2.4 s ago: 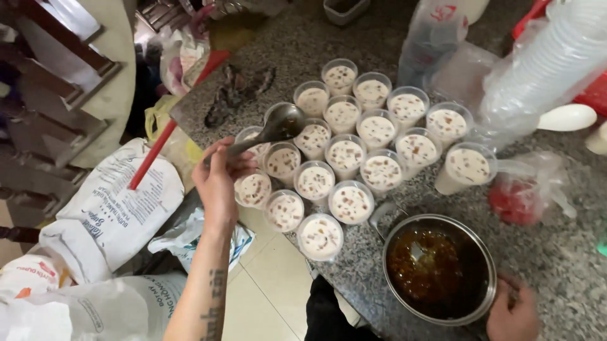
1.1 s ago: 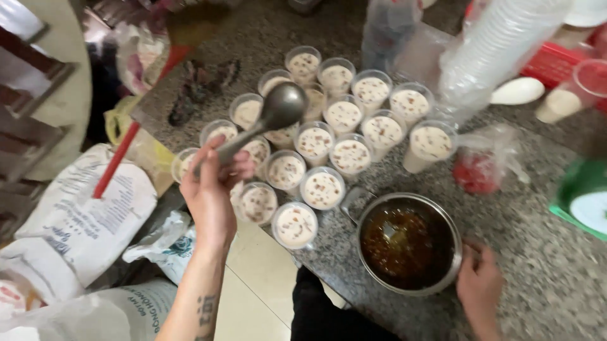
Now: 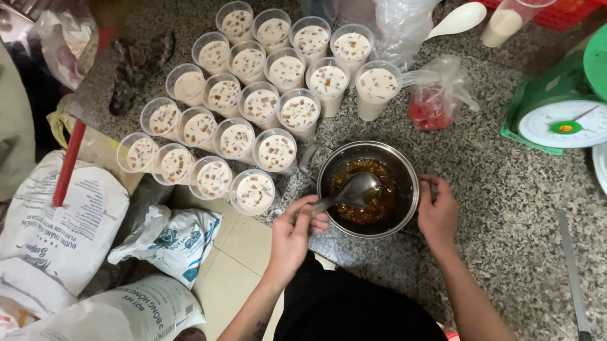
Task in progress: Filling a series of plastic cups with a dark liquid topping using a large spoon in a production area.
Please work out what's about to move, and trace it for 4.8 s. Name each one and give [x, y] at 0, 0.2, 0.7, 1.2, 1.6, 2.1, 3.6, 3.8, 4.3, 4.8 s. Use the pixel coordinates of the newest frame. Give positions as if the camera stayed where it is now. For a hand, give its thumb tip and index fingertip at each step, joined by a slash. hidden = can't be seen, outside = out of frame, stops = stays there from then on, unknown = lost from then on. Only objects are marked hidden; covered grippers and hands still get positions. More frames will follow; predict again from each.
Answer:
large metal spoon: [339, 196] [333, 194] [346, 200] [328, 183] [333, 183] [239, 132] [327, 178] [340, 182] [338, 194] [327, 179]
left hand: [307, 208]/[319, 200] [300, 203]/[312, 194] [323, 214]/[332, 203] [298, 199]/[309, 189] [288, 192]/[303, 184] [179, 163]/[199, 144] [311, 198]/[324, 185] [326, 207]/[339, 195] [312, 206]/[322, 195] [280, 186]/[295, 177]

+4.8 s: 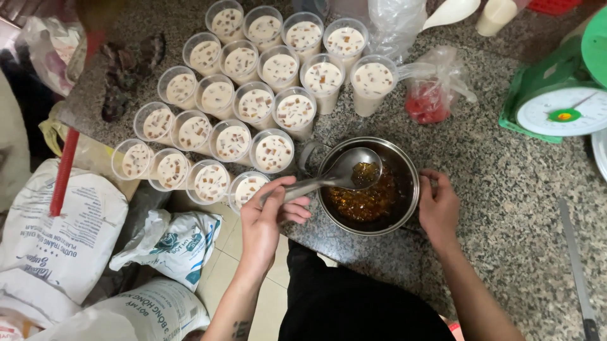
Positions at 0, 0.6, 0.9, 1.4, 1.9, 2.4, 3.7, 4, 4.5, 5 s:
large metal spoon: [327, 180] [217, 120] [207, 114] [216, 109] [322, 179] [353, 198] [260, 124] [251, 120] [268, 115] [340, 180]
left hand: [280, 189]/[295, 180] [162, 148]/[178, 132] [178, 137]/[185, 122] [206, 143]/[211, 123] [312, 207]/[324, 194] [337, 215]/[349, 204] [211, 147]/[226, 132] [226, 144]/[232, 130] [264, 163]/[271, 144] [327, 207]/[339, 193]

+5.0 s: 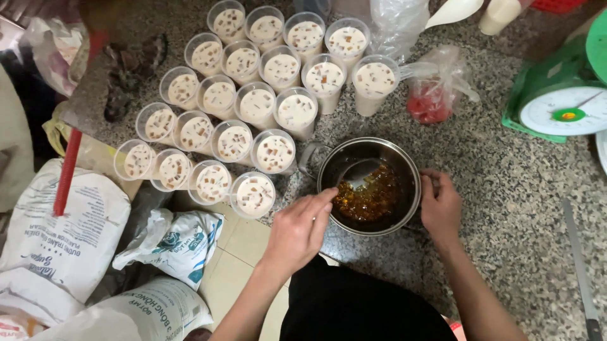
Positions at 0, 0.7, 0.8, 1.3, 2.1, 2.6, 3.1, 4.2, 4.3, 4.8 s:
large metal spoon: [341, 180] [345, 197] [342, 195] [317, 183] [227, 167] [235, 162] [318, 196] [333, 198] [327, 196] [216, 163]
left hand: [328, 207]/[340, 193] [313, 207]/[325, 198] [308, 204]/[321, 195] [255, 200]/[273, 188] [194, 199]/[203, 181] [235, 218]/[242, 199] [308, 223]/[316, 206] [293, 209]/[307, 198] [280, 207]/[297, 196] [158, 200]/[174, 181]

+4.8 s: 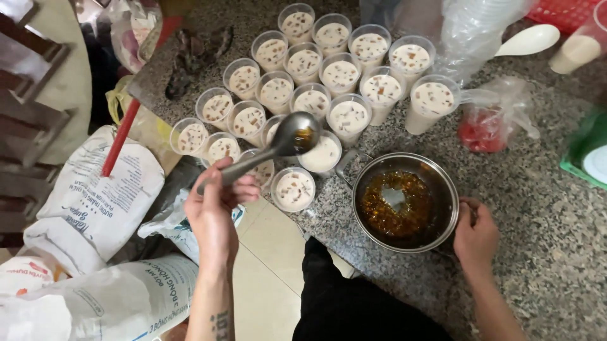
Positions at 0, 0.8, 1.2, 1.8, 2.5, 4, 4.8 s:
large metal spoon: [271, 151] [249, 136] [336, 167] [390, 220] [376, 207] [206, 134] [264, 131]
left hand: [215, 175]/[230, 160] [243, 178]/[245, 161] [304, 206]/[314, 188] [372, 237]/[383, 228] [338, 210]/[352, 203] [181, 153]/[188, 139] [236, 188]/[241, 168]

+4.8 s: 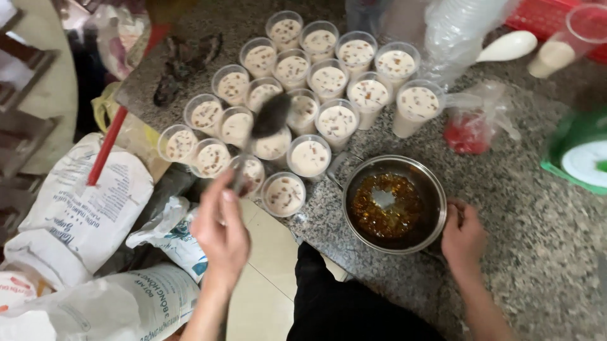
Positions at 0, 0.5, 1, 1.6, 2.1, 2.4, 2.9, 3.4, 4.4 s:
large metal spoon: [253, 135] [380, 217] [372, 216] [325, 178] [178, 131] [150, 119] [151, 110] [167, 107] [372, 229]
left hand: [226, 193]/[230, 172] [366, 242]/[377, 232] [342, 228]/[353, 216] [263, 189]/[282, 179] [121, 156]/[139, 146] [118, 139]/[129, 129] [149, 139]/[148, 123] [163, 150]/[165, 133] [339, 232]/[351, 226]

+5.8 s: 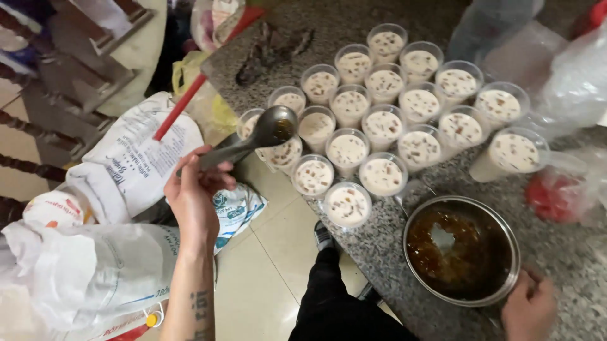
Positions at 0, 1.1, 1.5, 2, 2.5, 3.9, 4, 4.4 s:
large metal spoon: [249, 144] [246, 132] [425, 227] [455, 259] [447, 242] [456, 230] [450, 240] [441, 228]
left hand: [195, 159]/[213, 151] [222, 168]/[226, 150] [406, 250]/[421, 239] [436, 278]/[448, 272] [435, 270]/[442, 259] [447, 250]/[443, 243] [444, 265]/[445, 260] [430, 255]/[434, 244]

